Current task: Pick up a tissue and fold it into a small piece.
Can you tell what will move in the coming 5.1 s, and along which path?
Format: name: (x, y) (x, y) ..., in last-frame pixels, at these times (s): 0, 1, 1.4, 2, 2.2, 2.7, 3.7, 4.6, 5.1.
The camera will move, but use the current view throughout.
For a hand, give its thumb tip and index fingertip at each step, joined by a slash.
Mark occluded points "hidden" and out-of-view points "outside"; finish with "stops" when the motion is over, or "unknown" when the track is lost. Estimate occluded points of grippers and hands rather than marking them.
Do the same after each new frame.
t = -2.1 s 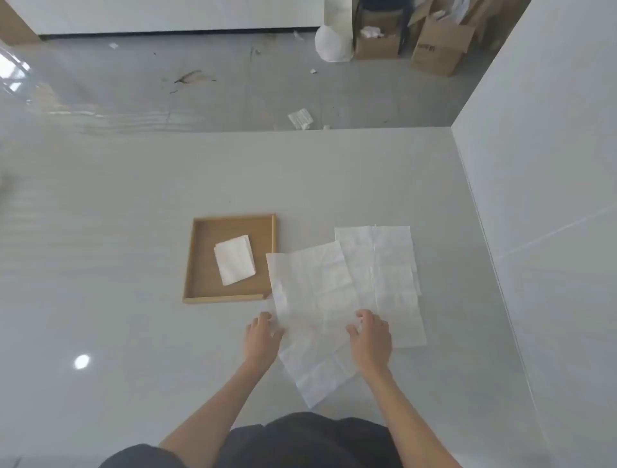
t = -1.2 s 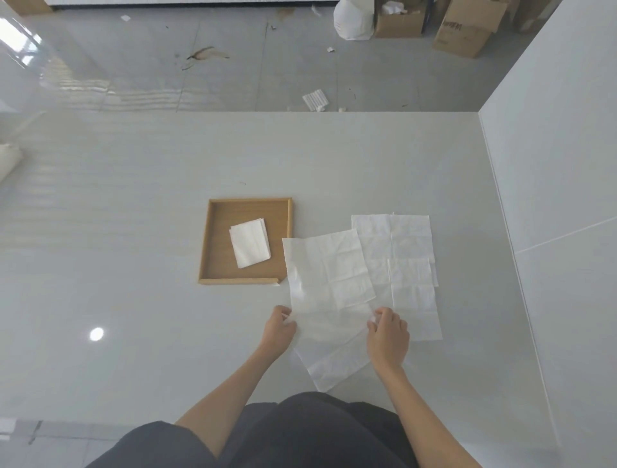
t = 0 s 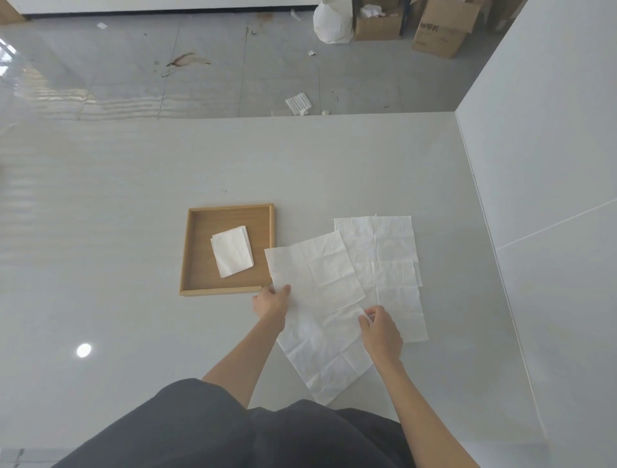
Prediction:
white paper tissue: (313, 274) (319, 265) (253, 262) (138, 197) (179, 247) (178, 227) (144, 26) (148, 61) (128, 74)
left hand: (288, 285)/(285, 293) (289, 263)/(286, 262) (240, 237)/(247, 226) outside/(69, 183) (103, 229)/(123, 208) (73, 197)/(101, 184) outside (97, 113)/(134, 127) outside
right hand: (364, 317)/(368, 317) (360, 275)/(365, 263) (291, 264)/(318, 201) (169, 183)/(177, 180) (190, 213)/(198, 210) (205, 199)/(203, 193) outside outside outside

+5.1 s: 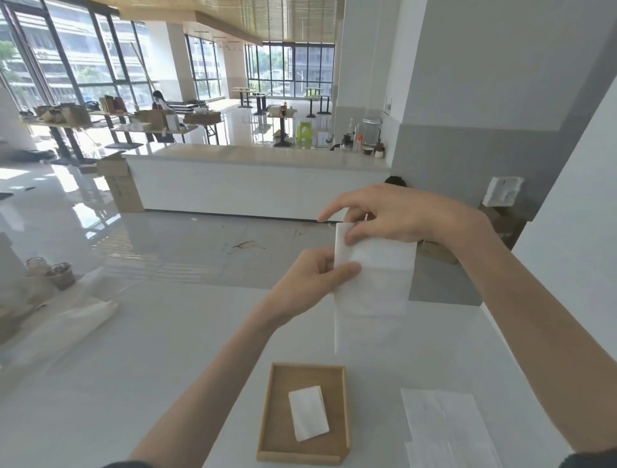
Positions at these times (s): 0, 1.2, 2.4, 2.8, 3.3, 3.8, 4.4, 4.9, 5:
white paper tissue: (374, 282) (338, 255) (335, 265) (336, 274) (329, 273) (329, 268) (324, 281) (308, 286) (307, 297)
left hand: (355, 263)/(366, 263) (310, 246)/(319, 237) (314, 259)/(313, 240) (305, 263)/(314, 257) (292, 269)/(308, 264) (308, 272)/(309, 258) (319, 281)/(330, 278) (299, 287)/(314, 279) (297, 296)/(313, 291)
right hand: (345, 239)/(320, 224) (362, 245)/(364, 231) (355, 256)/(354, 242) (358, 263)/(352, 256) (363, 255)/(344, 259) (349, 259)/(354, 233) (320, 245)/(312, 217) (317, 271)/(325, 256) (318, 288)/(317, 290)

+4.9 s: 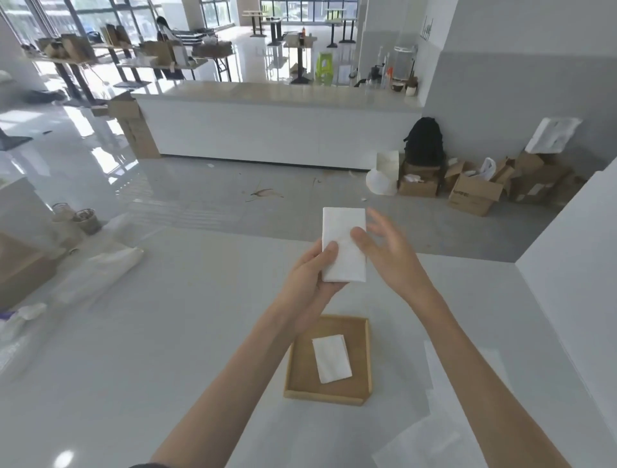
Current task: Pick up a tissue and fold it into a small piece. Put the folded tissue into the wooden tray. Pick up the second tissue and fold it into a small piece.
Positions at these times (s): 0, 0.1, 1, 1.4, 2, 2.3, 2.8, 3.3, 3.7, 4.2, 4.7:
white paper tissue: (344, 244) (341, 255) (329, 356) stops
white paper tissue: (421, 448) (421, 448) (421, 448) (421, 448) (421, 448) (421, 448) (421, 448) outside (433, 442) (361, 250) (402, 243)
left hand: (334, 245)/(350, 237) (329, 254)/(347, 249) (318, 356)/(315, 356) (321, 353)/(318, 352) (322, 365)/(320, 343) (323, 363)/(318, 338) (403, 430)/(404, 420) (412, 462)/(406, 454) (407, 424)/(414, 402) (300, 177)/(304, 131) (358, 259)/(331, 206)
right hand: (354, 228)/(362, 210) (353, 245)/(350, 247) (338, 355)/(339, 347) (342, 361)/(348, 353) (338, 363)/(342, 343) (335, 364)/(342, 342) outside outside (458, 444)/(462, 409) (404, 236)/(385, 235) (417, 191)/(415, 200)

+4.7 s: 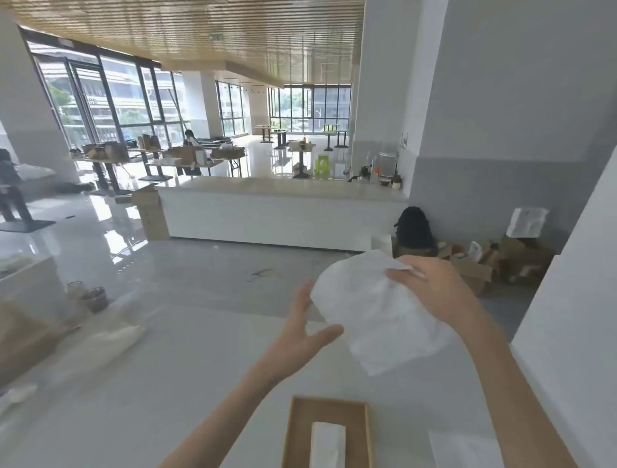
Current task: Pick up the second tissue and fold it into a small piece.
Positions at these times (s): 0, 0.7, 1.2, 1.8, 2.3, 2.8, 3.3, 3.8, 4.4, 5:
white paper tissue: (378, 311) (324, 334) (302, 318) (342, 287) (363, 290) (342, 287) (343, 310) (384, 346) (340, 325) (344, 321)
left hand: (345, 325)/(323, 281) (319, 298)/(325, 304) (270, 297)/(279, 305) (289, 278)/(307, 270) (304, 274)/(316, 275) (277, 269)/(294, 259) (292, 289)/(295, 271) (335, 368)/(347, 342) (309, 306)/(319, 310) (303, 296)/(321, 293)
right hand: (386, 270)/(387, 277) (369, 334)/(361, 315) (335, 311)/(332, 303) (391, 275)/(389, 267) (405, 275)/(412, 276) (406, 269)/(394, 268) (353, 276)/(342, 254) (363, 292)/(346, 280) (369, 277)/(353, 271) (363, 293)/(353, 289)

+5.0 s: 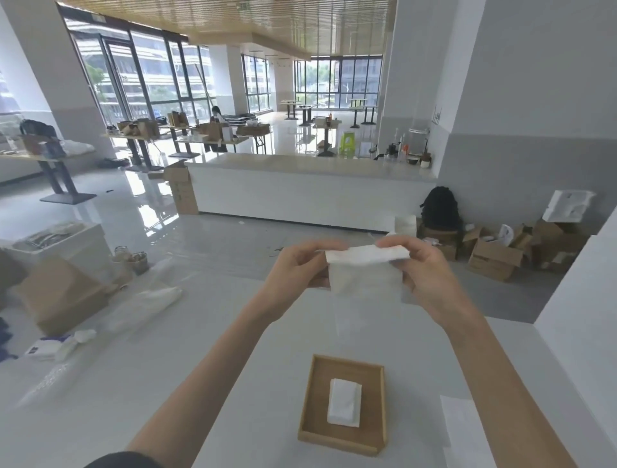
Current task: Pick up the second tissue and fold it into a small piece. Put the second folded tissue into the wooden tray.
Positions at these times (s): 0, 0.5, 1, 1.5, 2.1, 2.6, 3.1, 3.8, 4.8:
white paper tissue: (366, 278) (385, 266) (374, 257) (381, 261) (372, 261) (362, 294) (349, 371) (347, 396) (343, 404)
left hand: (330, 253)/(346, 251) (350, 248)/(363, 230) (353, 252)/(360, 242) (348, 253)/(360, 249) (352, 255)/(353, 245) (349, 289)/(352, 294) (339, 369)/(341, 377) (338, 390)/(336, 393) (340, 409)/(337, 383)
right hand: (385, 253)/(376, 247) (405, 240)/(396, 235) (388, 255)/(383, 238) (400, 259)/(393, 256) (406, 241)/(391, 237) (367, 269)/(360, 258) (358, 366)/(354, 368) (358, 396)/(359, 389) (351, 424)/(355, 399)

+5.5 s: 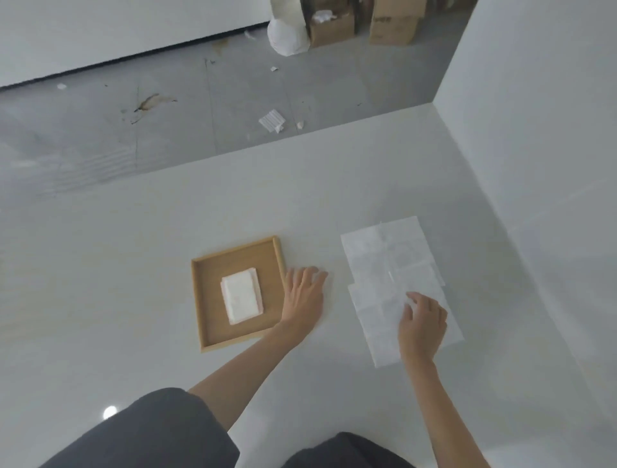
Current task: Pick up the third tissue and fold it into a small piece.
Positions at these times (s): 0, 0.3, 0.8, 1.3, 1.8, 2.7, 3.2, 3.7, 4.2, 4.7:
white paper tissue: (400, 314) (400, 314) (410, 321) (337, 353) (179, 311) (99, 235) outside outside (42, 208) (66, 198)
left hand: (309, 296)/(322, 275) (361, 329)/(357, 314) (374, 346)/(357, 309) (309, 356)/(312, 311) (98, 317)/(116, 295) outside outside outside outside outside
right hand: (408, 314)/(410, 299) (447, 335)/(461, 331) (453, 324)/(445, 311) (323, 339)/(287, 346) (187, 285)/(202, 197) (130, 179)/(85, 84) unknown

